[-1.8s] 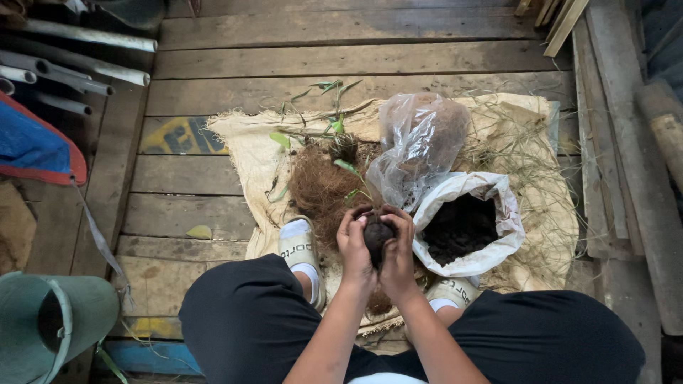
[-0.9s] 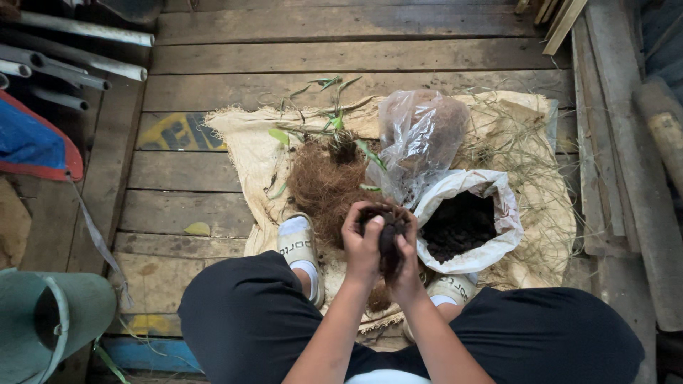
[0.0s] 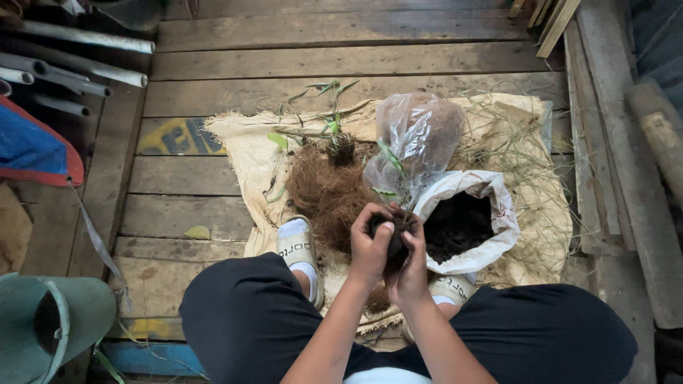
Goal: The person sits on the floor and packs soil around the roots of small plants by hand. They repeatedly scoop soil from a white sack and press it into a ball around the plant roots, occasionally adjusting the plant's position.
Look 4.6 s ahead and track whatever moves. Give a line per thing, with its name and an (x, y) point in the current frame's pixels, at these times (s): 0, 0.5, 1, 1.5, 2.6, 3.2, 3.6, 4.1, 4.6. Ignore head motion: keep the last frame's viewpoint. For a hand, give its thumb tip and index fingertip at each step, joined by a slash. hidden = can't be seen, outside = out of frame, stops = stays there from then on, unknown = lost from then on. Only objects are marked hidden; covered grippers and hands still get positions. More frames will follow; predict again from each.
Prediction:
dark soil ball with a small green plant: (393, 237) (380, 222) (374, 212) (412, 215) (419, 227) (417, 225) (410, 224) (411, 221) (396, 220)
left hand: (389, 224)/(389, 219) (356, 202)/(368, 202) (337, 194)/(359, 187) (378, 201)/(382, 189) (427, 264)/(408, 198) (435, 250)/(405, 199) (424, 240)/(395, 198) (396, 233)/(394, 193) (354, 211)/(390, 190)
right hand: (406, 232)/(400, 207) (423, 221)/(416, 196) (380, 230)/(397, 200) (443, 205)/(416, 196) (460, 204)/(424, 188) (464, 205)/(427, 186) (458, 205)/(422, 184) (446, 201)/(420, 190) (429, 204)/(413, 202)

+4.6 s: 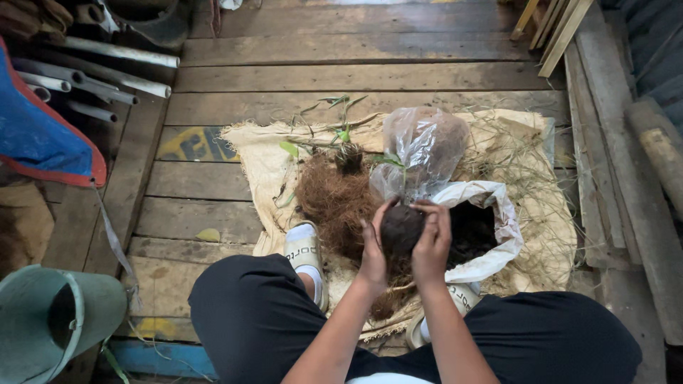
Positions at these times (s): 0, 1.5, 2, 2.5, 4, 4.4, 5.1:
dark soil ball with a small green plant: (401, 228) (374, 229) (389, 236) (387, 234) (421, 225) (428, 210) (428, 170)
left hand: (361, 218)/(395, 200) (340, 212)/(361, 206) (372, 221)/(381, 220) (363, 213)/(373, 202) (443, 276)/(415, 194) (444, 258)/(433, 186) (431, 213)/(439, 146)
right hand: (432, 213)/(417, 211) (397, 227)/(391, 215) (409, 220)/(395, 206) (410, 223)/(397, 214) (473, 218)/(441, 190) (470, 202)/(441, 168) (445, 172)/(434, 140)

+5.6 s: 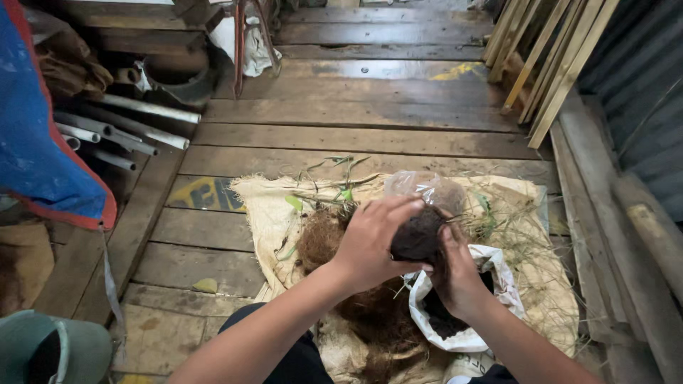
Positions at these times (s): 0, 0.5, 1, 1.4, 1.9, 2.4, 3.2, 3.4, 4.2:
dark soil ball with a small green plant: (417, 235) (424, 233) (432, 231) (426, 240) (424, 244) (425, 246) (428, 233) (421, 229) (420, 229)
left hand: (429, 272)/(420, 202) (418, 261)/(424, 215) (418, 243)/(415, 196) (419, 261)/(415, 204) (421, 266)/(412, 225) (419, 263)/(412, 227) (427, 268)/(417, 202) (418, 261)/(410, 202) (418, 261)/(412, 198)
right hand: (446, 224)/(426, 210) (447, 226)/(426, 215) (455, 229)/(437, 210) (452, 222)/(426, 215) (444, 233)/(439, 214) (437, 237)/(440, 213) (461, 212)/(431, 208) (452, 220)/(429, 204) (427, 233)/(426, 208)

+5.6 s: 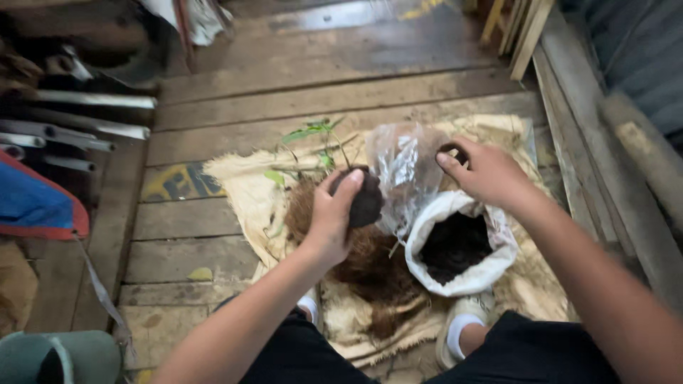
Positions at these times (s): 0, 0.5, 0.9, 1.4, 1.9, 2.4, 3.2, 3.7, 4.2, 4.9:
dark soil ball with a small green plant: (359, 197) (356, 197) (379, 205) (378, 203) (373, 202) (372, 203) (367, 204) stops
left hand: (357, 174)/(363, 175) (334, 165)/(355, 169) (370, 178)/(378, 185) (370, 179)/(376, 186) (367, 178)/(374, 185) (364, 180)/(370, 187) (365, 181)/(371, 185) (369, 183)/(372, 187) stops
right hand: (441, 160)/(446, 154) (447, 260)/(454, 249) (428, 258)/(440, 235) (433, 270)/(430, 246) (443, 274)/(444, 247) (447, 273)/(452, 251) (450, 223)/(454, 216) (450, 233)/(454, 223) (450, 225)/(453, 223) (454, 223)/(453, 219)

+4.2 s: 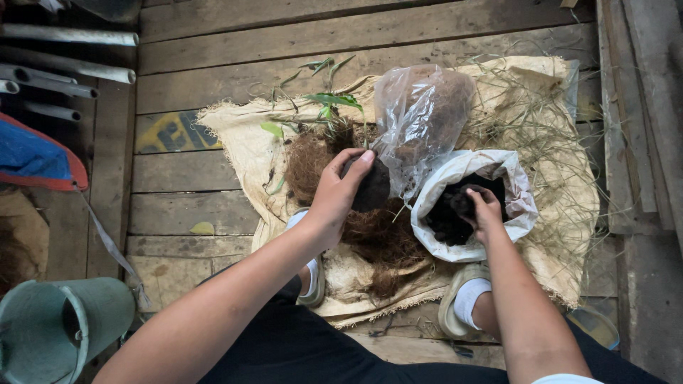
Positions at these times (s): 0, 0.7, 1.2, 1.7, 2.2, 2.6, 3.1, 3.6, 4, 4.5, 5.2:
dark soil ball with a small green plant: (367, 182) (367, 183) (368, 182) (369, 182) (368, 181) (369, 181) (368, 180) (370, 181) (365, 179) (315, 213) (318, 205)
handful of dark soil: hidden hidden hidden hidden hidden hidden hidden hidden (482, 192) (500, 198) (532, 164)
left hand: (369, 156)/(375, 157) (371, 157)/(374, 157) (373, 158)/(376, 158) (373, 158)/(376, 158) (373, 157)/(375, 158) (373, 157)/(377, 157) (374, 155)/(376, 155) (374, 156)/(378, 155) (366, 153)/(372, 155) (262, 170)/(319, 172) (278, 196)/(310, 170)
right hand: (469, 189)/(472, 187) (473, 187)/(472, 183) (466, 182)/(465, 182) (460, 184)/(465, 178) (455, 194)/(463, 186) (449, 193)/(459, 188) (460, 192)/(459, 194) (456, 194)/(462, 200) (473, 178)/(471, 186) (507, 178)/(503, 193) (516, 175)/(526, 151)

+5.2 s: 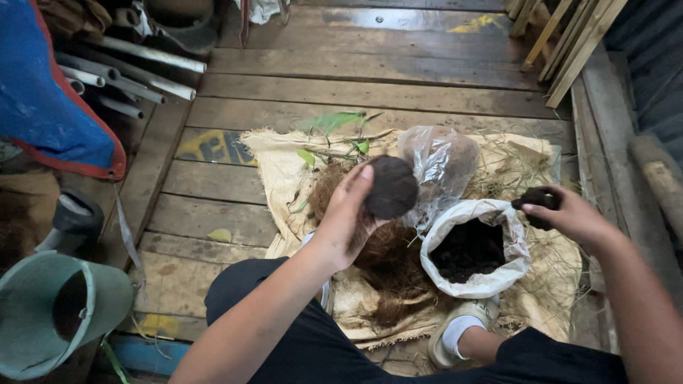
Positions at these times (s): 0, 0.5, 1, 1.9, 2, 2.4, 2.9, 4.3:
dark soil ball with a small green plant: (390, 188) (386, 200) (385, 188) (399, 197) (405, 206) (396, 212) (409, 205) (412, 222)
handful of dark soil: (538, 204) (547, 206) (534, 206) (521, 206) (522, 206) (523, 199) (487, 192) hidden
left hand: (367, 170)/(382, 163) (364, 170)/(398, 180) (362, 169)/(380, 171) (428, 228)/(400, 171) (432, 238)/(405, 176) (420, 243)/(387, 192) (420, 222)/(402, 178) (377, 200)/(415, 188)
right hand: (525, 210)/(532, 194) (533, 208)/(533, 196) (517, 219)/(524, 195) (505, 217)/(515, 196) (506, 217)/(515, 197) (505, 211)/(518, 186) (497, 188)/(493, 163) (410, 228)/(414, 205)

